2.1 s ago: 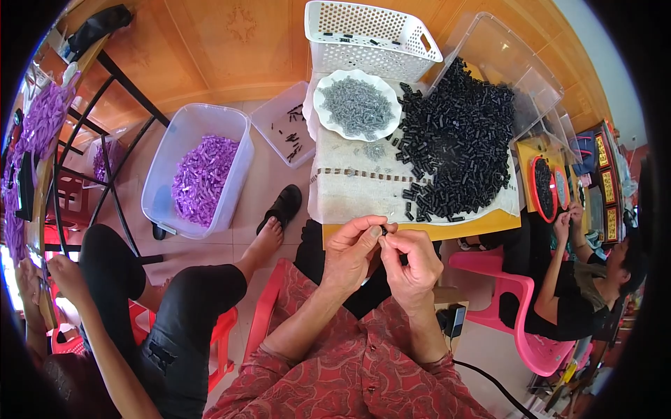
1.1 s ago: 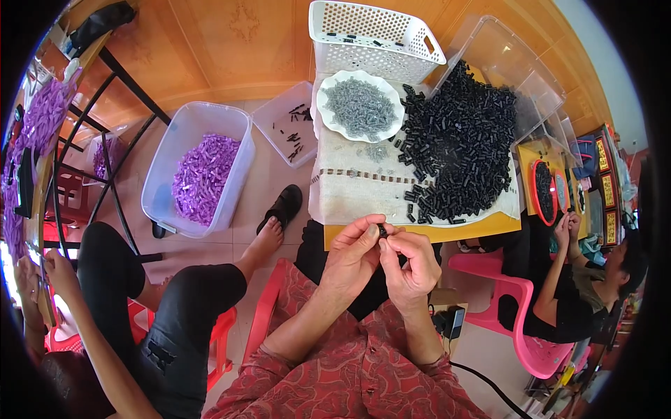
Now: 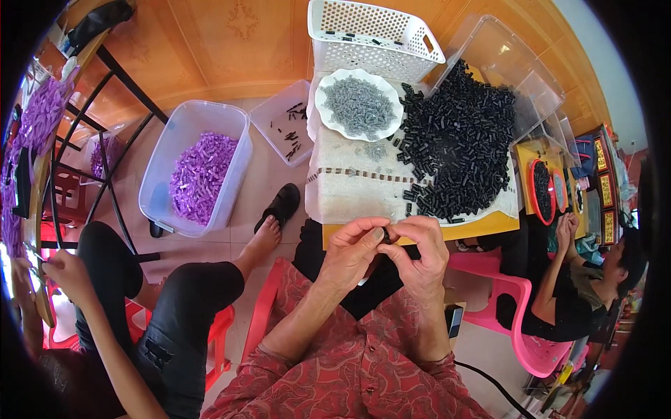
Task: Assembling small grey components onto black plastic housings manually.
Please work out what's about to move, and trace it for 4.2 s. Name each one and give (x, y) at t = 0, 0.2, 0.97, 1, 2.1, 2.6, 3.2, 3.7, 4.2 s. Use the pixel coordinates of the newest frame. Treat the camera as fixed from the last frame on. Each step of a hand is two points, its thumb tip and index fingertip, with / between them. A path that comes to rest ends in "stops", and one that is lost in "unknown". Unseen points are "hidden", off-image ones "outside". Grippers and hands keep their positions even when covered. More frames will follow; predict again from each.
black plastic housing: (386, 235) (385, 235) (387, 237) (388, 236) (369, 227) stops
left hand: (376, 233)/(387, 221) (377, 233)/(383, 213) (376, 231)/(383, 212) (376, 230)/(383, 212) (362, 223)/(368, 215) stops
right hand: (386, 242)/(401, 228) (384, 245)/(397, 224) (380, 248)/(390, 225) (380, 247)/(391, 225) (433, 217)/(434, 211) (425, 207)/(426, 199) (430, 185)/(432, 180) stops

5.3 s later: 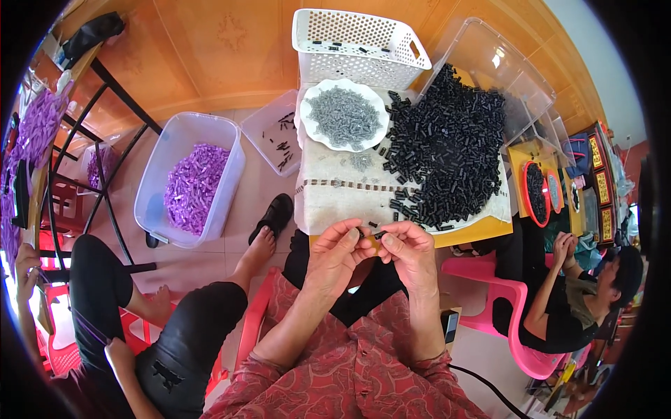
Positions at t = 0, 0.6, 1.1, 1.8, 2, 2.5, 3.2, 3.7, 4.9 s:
small black plastic piece: (380, 235) (372, 236) (411, 208) hidden hidden hidden hidden hidden hidden
small black plastic piece: hidden hidden hidden hidden hidden hidden hidden (386, 218) (365, 233)
right hand: (388, 238)/(385, 228) (379, 243)/(379, 230) (415, 212)/(416, 206) (428, 193)/(424, 183) (436, 195)/(433, 187) (419, 186)/(421, 181) (407, 186)/(409, 180) (391, 224)/(390, 212) (371, 239)/(368, 230)

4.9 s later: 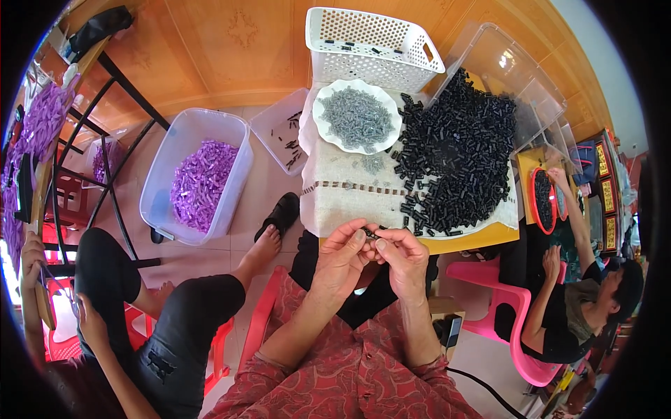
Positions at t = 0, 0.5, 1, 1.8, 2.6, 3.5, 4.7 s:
black plastic housing: hidden (368, 234) (370, 237) (400, 250) (395, 247) (396, 245) hidden
small black plastic piece: (375, 237) (373, 239) (374, 241) (402, 254) (396, 250) (396, 248) hidden
right hand: (381, 243)/(379, 233) (379, 248)/(378, 236) (378, 248)/(381, 240) (396, 262)/(409, 255) (396, 258)/(409, 254) (395, 254)/(409, 238) (389, 249)/(394, 237)

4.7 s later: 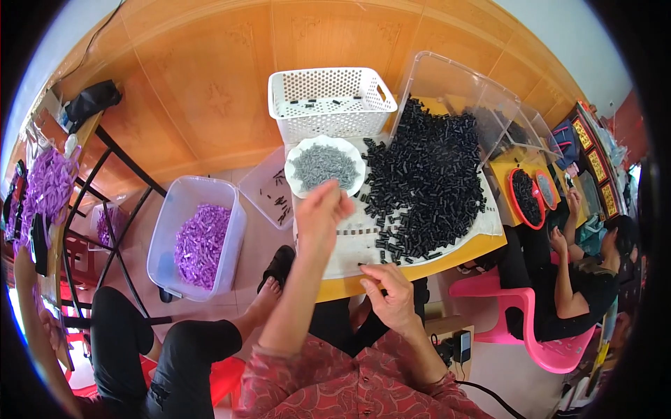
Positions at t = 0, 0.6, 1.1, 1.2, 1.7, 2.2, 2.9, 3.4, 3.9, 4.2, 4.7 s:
left hand: (336, 190)/(338, 182) (322, 164)/(323, 161) (350, 252)/(352, 243) (349, 255)/(351, 247) (354, 260)/(357, 253) (364, 267)/(367, 252) (353, 271)/(357, 261) (356, 273)/(360, 267) (356, 272)/(357, 267) (354, 270)/(358, 258) (353, 271)/(358, 258)
right hand: (367, 282)/(368, 270) (393, 252)/(392, 247) (400, 222)/(400, 216) (397, 222)/(397, 216) (393, 225)/(394, 219) (374, 262)/(372, 259) (374, 271)/(367, 267) (373, 266)/(370, 264) (363, 265)/(361, 261) (364, 238)/(357, 228) (369, 229)/(362, 221)

